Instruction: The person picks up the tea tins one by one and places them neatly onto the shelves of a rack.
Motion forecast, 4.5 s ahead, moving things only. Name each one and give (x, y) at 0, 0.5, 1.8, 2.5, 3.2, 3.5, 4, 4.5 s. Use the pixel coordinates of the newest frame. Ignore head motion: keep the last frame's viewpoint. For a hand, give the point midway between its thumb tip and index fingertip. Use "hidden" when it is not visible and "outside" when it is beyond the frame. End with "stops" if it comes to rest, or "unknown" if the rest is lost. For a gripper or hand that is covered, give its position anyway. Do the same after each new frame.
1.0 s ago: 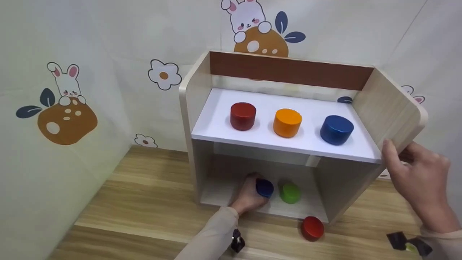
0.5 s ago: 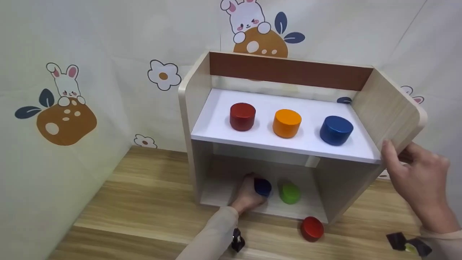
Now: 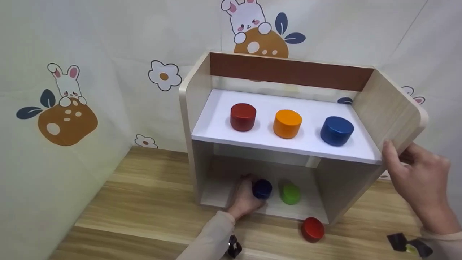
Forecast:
small red tea tin: (313, 229) (313, 229) (315, 230) (319, 237) (298, 228) (277, 216) (248, 195) (236, 187)
left hand: (259, 193) (257, 204) (314, 234) (316, 242) (297, 232) (276, 220) (248, 199) (234, 192)

